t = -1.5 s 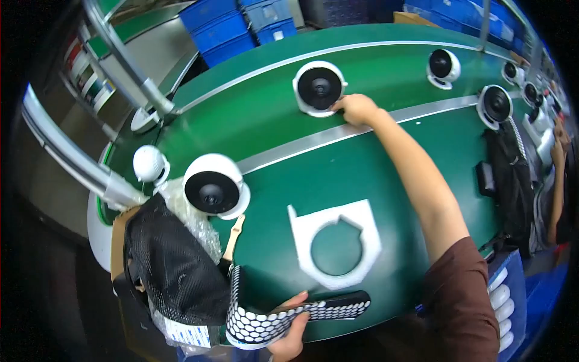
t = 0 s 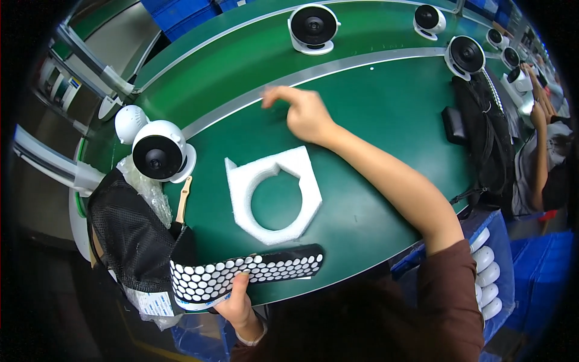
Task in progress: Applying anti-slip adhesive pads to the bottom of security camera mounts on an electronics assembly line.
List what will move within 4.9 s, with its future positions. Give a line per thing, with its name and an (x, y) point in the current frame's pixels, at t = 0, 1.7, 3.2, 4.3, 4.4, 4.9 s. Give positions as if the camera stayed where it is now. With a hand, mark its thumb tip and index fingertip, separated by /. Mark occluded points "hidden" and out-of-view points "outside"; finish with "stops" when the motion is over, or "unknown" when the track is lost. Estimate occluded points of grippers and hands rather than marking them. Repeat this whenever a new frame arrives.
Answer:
sheet of round adhesive pads: (222, 276) (264, 291) (240, 258) (245, 271) (244, 276) (231, 286)
white security camera with mount: (131, 124) (131, 124) (275, 177) (258, 187) stops
left hand: (240, 275)/(209, 257) (297, 305)/(297, 294) (280, 275)/(242, 228) (276, 286)/(247, 254) (291, 283)/(268, 260) (280, 277)/(247, 260)
right hand: (287, 103)/(266, 100) (182, 115)/(149, 91) (250, 139)/(277, 145) (313, 261)/(312, 254) (302, 265)/(302, 258) (303, 255)/(297, 253)

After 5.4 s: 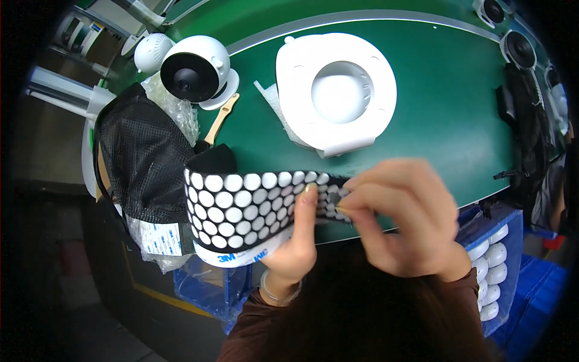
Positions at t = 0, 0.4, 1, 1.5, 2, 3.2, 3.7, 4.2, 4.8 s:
sheet of round adhesive pads: (253, 210) (255, 182) (251, 180) (239, 198) (255, 209) (253, 210) (251, 191) (254, 186) (249, 197)
left hand: (310, 199)/(248, 171) (311, 187)/(280, 146) (314, 187)/(255, 136) (295, 200)/(258, 168) (321, 215)/(274, 177) (325, 207)/(240, 170) (317, 182)/(266, 145) (324, 184)/(265, 151) (300, 197)/(240, 163)
right hand: (357, 200)/(359, 196) (346, 132)/(343, 123) (340, 124)/(340, 117) (377, 155)/(366, 140) (366, 195)/(366, 182) (356, 184)/(359, 175) (405, 110)/(402, 108) (392, 115)/(395, 114) (376, 184)/(381, 151)

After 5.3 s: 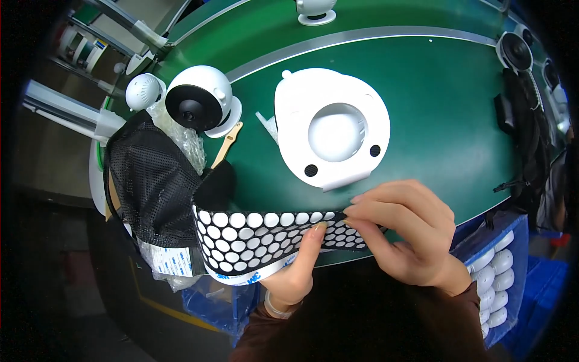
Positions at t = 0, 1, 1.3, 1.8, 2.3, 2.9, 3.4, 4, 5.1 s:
sheet of round adhesive pads: (253, 240) (249, 232) (263, 216) (257, 220) (250, 231) (250, 235) (248, 227) (254, 225) (237, 236)
left hand: (317, 231)/(286, 209) (312, 216)/(282, 198) (320, 211)/(297, 181) (322, 214)/(299, 182) (313, 218)/(293, 196) (308, 223)/(259, 199) (307, 213)/(278, 180) (328, 222)/(296, 171) (304, 229)/(281, 189)
right hand: (360, 214)/(361, 208) (395, 177)/(396, 166) (391, 94)/(389, 95) (379, 92)/(384, 93) (412, 76)/(415, 44) (362, 208)/(362, 201) (366, 148)/(367, 135) (326, 107)/(330, 101) (294, 128)/(307, 122)

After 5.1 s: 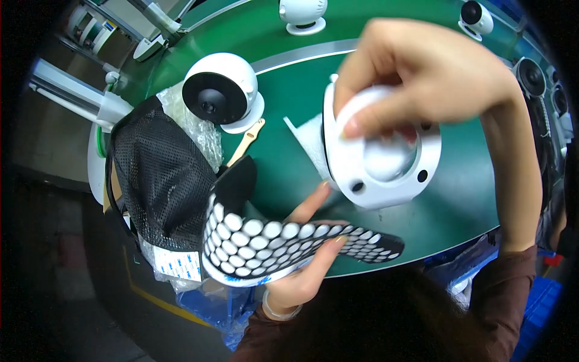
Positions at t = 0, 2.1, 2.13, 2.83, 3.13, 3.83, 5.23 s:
sheet of round adhesive pads: (267, 249) (260, 237) (264, 236) (287, 234) (270, 266) (258, 291) (238, 239)
white security camera with mount: (378, 143) outside stops
white security camera with mount: (303, 12) (387, 119) (382, 128) (362, 149) stops
left hand: (339, 243)/(320, 201) (327, 237)/(323, 217) (329, 238)/(323, 218) (344, 257)/(326, 218) (358, 251)/(343, 233) (349, 257)/(344, 240) (338, 245)/(323, 195)
right hand: (350, 139)/(358, 133) (379, 86)/(379, 67) (372, 96)/(378, 76) (395, 246)/(398, 232) (388, 239)/(394, 233) (380, 237)/(387, 236) (377, 197)/(376, 192)

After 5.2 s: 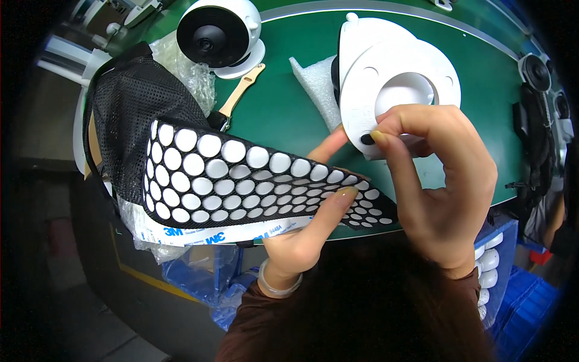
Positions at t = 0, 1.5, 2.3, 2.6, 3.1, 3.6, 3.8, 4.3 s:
sheet of round adhesive pads: (226, 186) (237, 176) (224, 236) (243, 237) (244, 239) (220, 202) (216, 203) (214, 197)
white security camera with mount: (394, 81) (397, 97) (385, 105) stops
left hand: (349, 194)/(332, 133) (339, 201)/(326, 154) (363, 238)/(362, 211) (368, 231)/(362, 205) (370, 231)/(363, 203) (342, 202)/(313, 161) (339, 201)/(305, 161) (336, 200)/(303, 163)
right hand: (395, 138)/(397, 129) (377, 158)/(441, 67) (392, 227)/(398, 213) (399, 220)/(414, 208) (398, 213)/(408, 206) (444, 142)/(442, 135) (442, 140)/(441, 132) (439, 138)/(442, 132)

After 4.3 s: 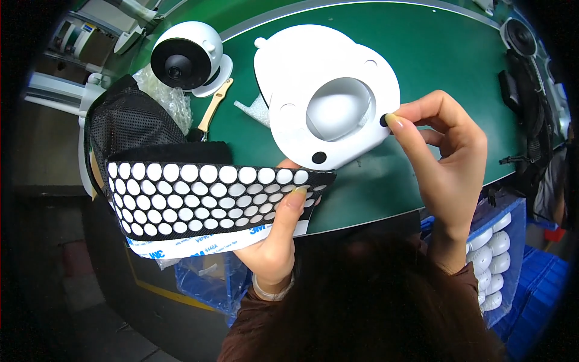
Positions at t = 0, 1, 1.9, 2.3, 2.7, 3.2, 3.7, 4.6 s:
sheet of round adhesive pads: (185, 201) (184, 179) (172, 185) (180, 180) (170, 191) (176, 202) (179, 219) (177, 211)
white security camera with mount: (327, 97) (323, 98) (296, 124) (303, 117) (298, 115) stops
left hand: (297, 195)/(263, 164) (263, 219)/(282, 148) (250, 232)/(265, 215) (248, 209)/(250, 173) (227, 226)/(237, 161) (269, 223)/(228, 186) (295, 214)/(238, 183) (280, 209)/(208, 181)
right hand: (395, 117)/(399, 111) (337, 146)/(327, 127) (322, 192)/(329, 173) (317, 157)/(326, 160) (313, 156)/(321, 158) (330, 222)/(324, 206) (335, 200)/(338, 190) (342, 210)/(345, 210)

